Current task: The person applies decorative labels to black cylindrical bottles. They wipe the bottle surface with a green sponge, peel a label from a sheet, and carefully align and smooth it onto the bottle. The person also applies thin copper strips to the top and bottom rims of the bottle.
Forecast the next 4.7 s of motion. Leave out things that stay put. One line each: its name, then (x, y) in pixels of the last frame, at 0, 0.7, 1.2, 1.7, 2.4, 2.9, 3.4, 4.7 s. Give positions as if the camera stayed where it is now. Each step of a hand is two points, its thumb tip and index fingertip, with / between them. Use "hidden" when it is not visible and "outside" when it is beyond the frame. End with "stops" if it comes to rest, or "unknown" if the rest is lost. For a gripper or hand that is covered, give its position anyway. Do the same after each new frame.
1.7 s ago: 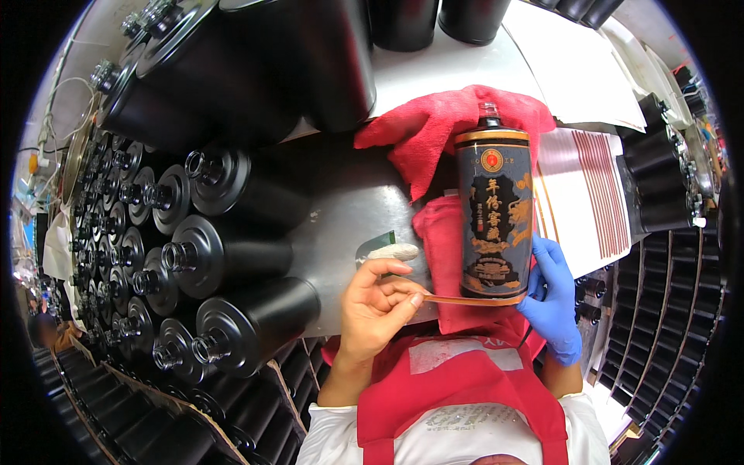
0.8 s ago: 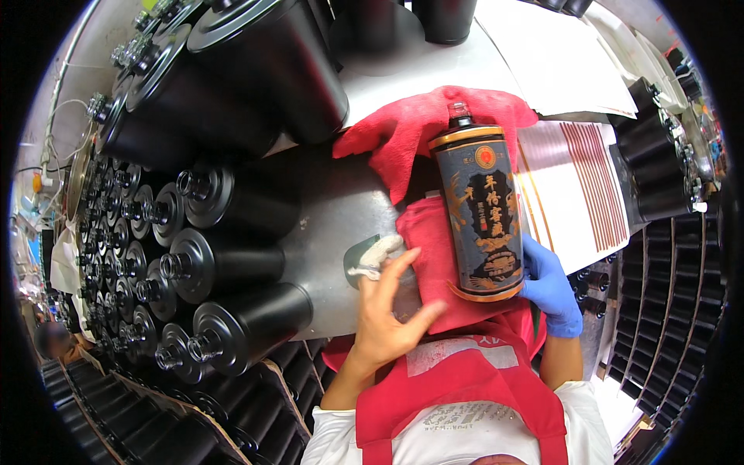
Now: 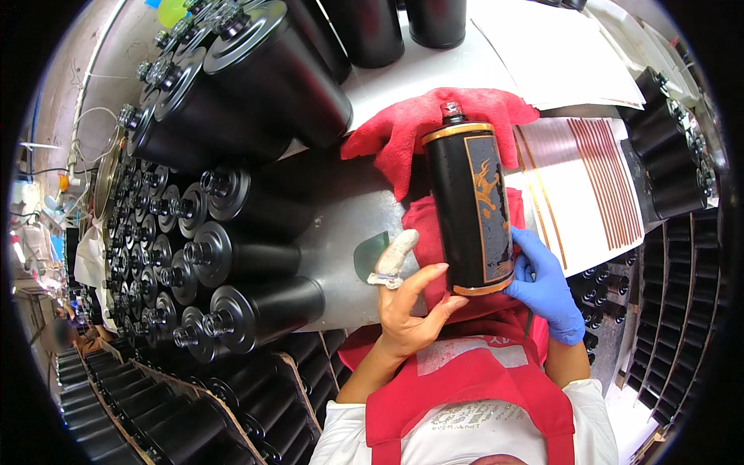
left hand: (462, 298)/(445, 262) (453, 302)/(448, 287) (454, 300)/(450, 288) (453, 303)/(452, 296) (447, 296)/(445, 291) (445, 293)/(439, 287) (453, 294)/(437, 270) (475, 285)/(488, 240)
right hand: (495, 285)/(501, 228) (496, 283)/(502, 230) (496, 283)/(503, 231) (496, 284)/(503, 232) (496, 286)/(500, 233) (494, 289)/(500, 234) (502, 293)/(505, 231) (510, 308)/(521, 290)

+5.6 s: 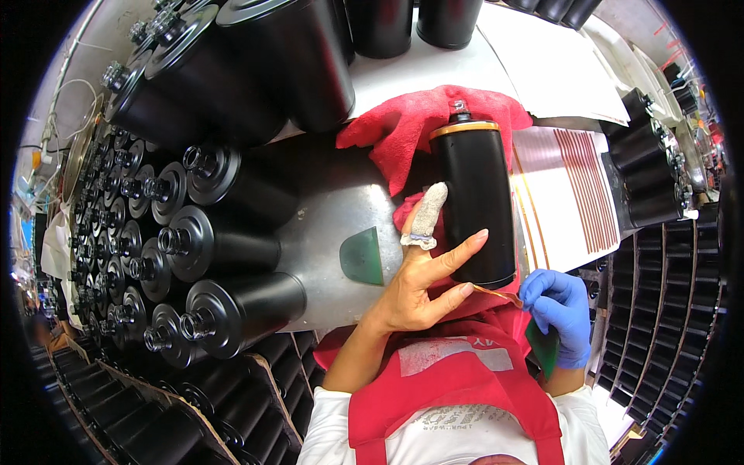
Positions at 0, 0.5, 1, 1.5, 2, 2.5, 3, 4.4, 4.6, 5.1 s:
black bottle with decorative label: (474, 202) (475, 200) (474, 201) (472, 201) (466, 202) (451, 205) (451, 205) (445, 204) (449, 205) (462, 202)
thin copper strip: (496, 293) (497, 288) (495, 285) (491, 285) (486, 287) (465, 290) (464, 288) (458, 290) (468, 290) (482, 287)
green scraper pad: (542, 344) (537, 336) (533, 330) (529, 323) (523, 328) (546, 269) (530, 299) (512, 301) (523, 294) (522, 292)
left hand: (463, 287)/(482, 238) (474, 286)/(485, 234) (473, 288)/(478, 236) (470, 289)/(473, 235) (481, 292)/(486, 232) (459, 294)/(433, 233) (452, 289)/(427, 231) (447, 285)/(405, 215) (450, 286)/(415, 205) (479, 286)/(484, 230)
right hand: (529, 308)/(526, 301) (509, 313)/(519, 266) (515, 284)/(517, 281) (509, 280)/(512, 277) (500, 283)/(510, 260) (564, 236)/(544, 235) (524, 293)/(534, 274) (506, 292)/(512, 272) (517, 287)/(523, 267) (519, 281)/(525, 264)

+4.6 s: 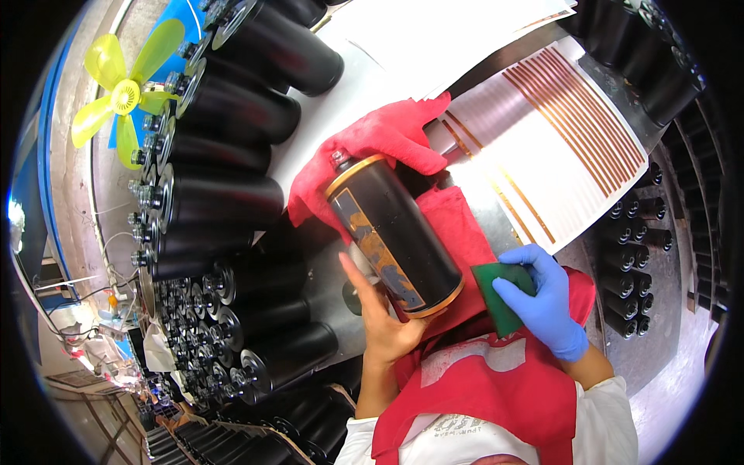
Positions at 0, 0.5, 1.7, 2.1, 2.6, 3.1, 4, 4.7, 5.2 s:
green scraper pad: (502, 294) (503, 290) (508, 297) (513, 297) (472, 330) (463, 329) (484, 310) (491, 299) (496, 296)
left hand: (429, 303)/(350, 255) (445, 300)/(414, 255) (447, 290)/(407, 247) (444, 282)/(411, 243) (427, 292)/(407, 256) (449, 289)/(422, 246) (429, 306)/(361, 270) (437, 319)/(416, 317) (445, 308)/(467, 291)
right hand: (493, 289)/(496, 264) (497, 280)/(501, 257) (509, 290)/(510, 258) (513, 289)/(514, 258) (471, 327)/(473, 306) (467, 321)/(471, 296) (477, 310)/(476, 291) (488, 289)/(487, 266) (494, 284)/(493, 263)

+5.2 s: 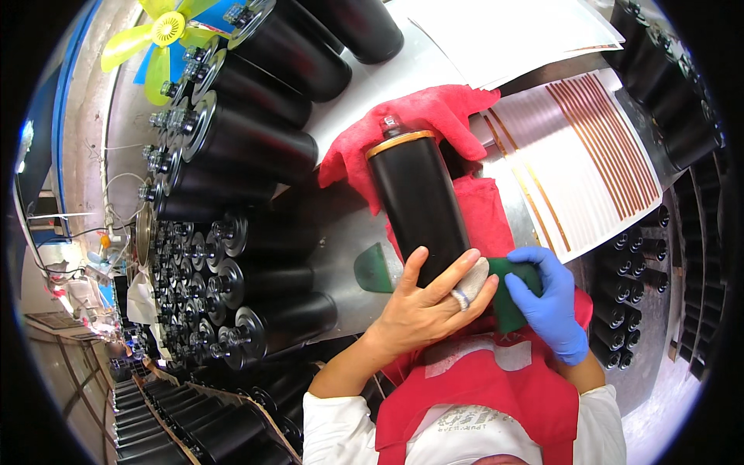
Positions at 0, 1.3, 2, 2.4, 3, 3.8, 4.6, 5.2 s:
black bottle with decorative label: (422, 212) (425, 210) (433, 208) (444, 202) (440, 204) (407, 227) stops
thin copper strip: hidden (449, 287) (456, 287) (469, 281) (457, 286) hidden hidden (450, 284)
green scraper pad: (514, 289) (498, 304) (535, 277) (553, 280) (480, 108) hidden hidden (549, 162)
left hand: (463, 293)/(489, 279) (440, 280)/(398, 239) (465, 286)/(420, 247) (478, 284)/(433, 242) (474, 289)/(417, 237) (454, 356)/(461, 306) (416, 355)/(413, 242) (469, 309)/(389, 245)
right hand: (513, 278)/(515, 257) (502, 286)/(505, 261) (540, 246)/(538, 235) (548, 226)/(548, 245) (420, 89)/(409, 86) (452, 289)/(474, 287) (485, 278)/(486, 274) (505, 92)/(497, 86)

